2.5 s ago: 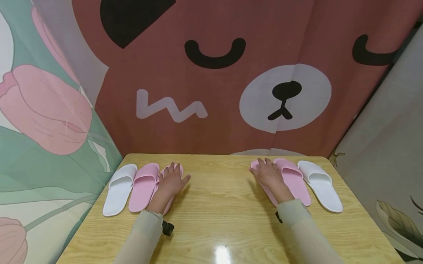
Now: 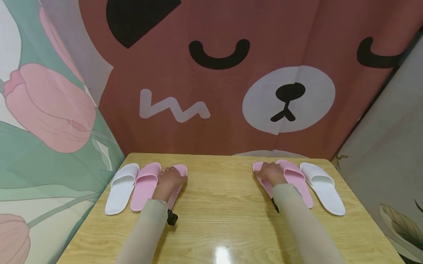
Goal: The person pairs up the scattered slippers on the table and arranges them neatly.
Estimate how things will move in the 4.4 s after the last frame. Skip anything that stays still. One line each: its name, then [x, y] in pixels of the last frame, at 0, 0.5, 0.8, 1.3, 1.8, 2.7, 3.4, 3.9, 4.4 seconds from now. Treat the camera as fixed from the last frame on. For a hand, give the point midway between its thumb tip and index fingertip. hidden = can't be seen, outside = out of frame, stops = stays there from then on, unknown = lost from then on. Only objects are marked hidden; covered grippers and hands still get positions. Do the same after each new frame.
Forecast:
pink slipper: [173, 188] [174, 188] [175, 188] [178, 186] [187, 182] [202, 179] [208, 178] [212, 179] [215, 179]
pink slipper: [268, 185] [269, 185] [269, 186] [268, 184] [264, 183] [258, 181] [253, 179] [251, 180] [248, 180]
left hand: [180, 174] [180, 174] [183, 178] [187, 178] [194, 172] [208, 167] [213, 163] [217, 165] [221, 166]
right hand: [261, 174] [262, 172] [261, 174] [260, 171] [257, 169] [251, 168] [248, 166] [245, 166] [243, 165]

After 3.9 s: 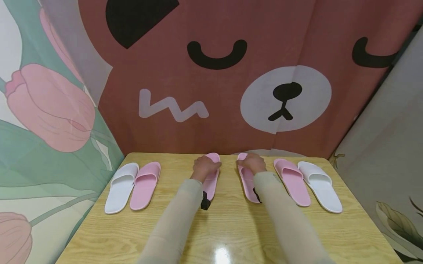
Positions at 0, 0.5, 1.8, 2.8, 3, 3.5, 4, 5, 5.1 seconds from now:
pink slipper: [249, 178] [247, 178] [239, 179] stops
left hand: [216, 164] [219, 165] [222, 167] [219, 165] [217, 162] [211, 159] [203, 159] [183, 161] [180, 162]
right hand: [244, 165] [241, 164] [235, 165] [238, 163] [240, 163] [246, 159] [253, 160] [270, 160] [271, 160]

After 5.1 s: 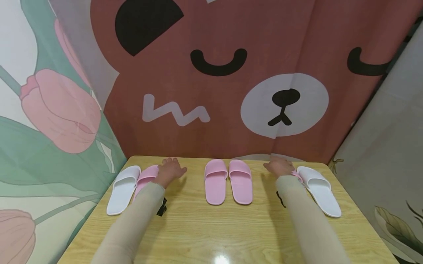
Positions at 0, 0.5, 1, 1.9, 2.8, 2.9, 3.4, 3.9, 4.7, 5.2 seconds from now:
left hand: [181, 165] [171, 167] [165, 170] [156, 174] [162, 178] [162, 178] [161, 177] stops
right hand: [271, 164] [277, 166] [282, 167] [282, 175] stops

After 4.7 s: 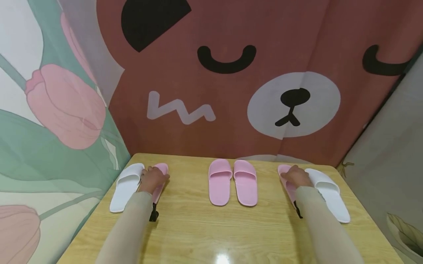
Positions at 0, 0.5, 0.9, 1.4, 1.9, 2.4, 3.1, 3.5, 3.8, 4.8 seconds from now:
pink slipper: [155, 186] [155, 186] [156, 186] [157, 183] [162, 182] [166, 179] [169, 178] stops
pink slipper: [293, 188] [293, 189] [293, 188] [292, 185] [289, 184] [286, 183] [282, 181] [278, 179] [273, 178] [259, 175]
left hand: [163, 176] [162, 175] [161, 173] [164, 170] [168, 167] [172, 165] [175, 164] [175, 163] [176, 162] [177, 160]
right hand: [290, 175] [290, 174] [290, 173] [286, 172] [283, 170] [281, 170] [277, 165] [274, 163] [269, 164] [255, 160]

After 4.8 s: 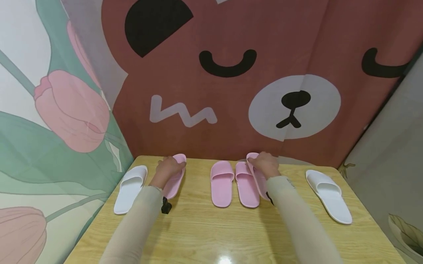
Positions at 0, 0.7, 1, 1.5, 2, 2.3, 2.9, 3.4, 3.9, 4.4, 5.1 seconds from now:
pink slipper: [260, 177] [251, 175] [247, 175] [240, 175] [233, 174] [227, 174] [219, 175] [212, 175] [206, 176] [201, 179] [198, 183]
right hand: [256, 162] [247, 160] [243, 158] [237, 158] [230, 157] [225, 156] [218, 156] [210, 156] [204, 157] [201, 158] [199, 163]

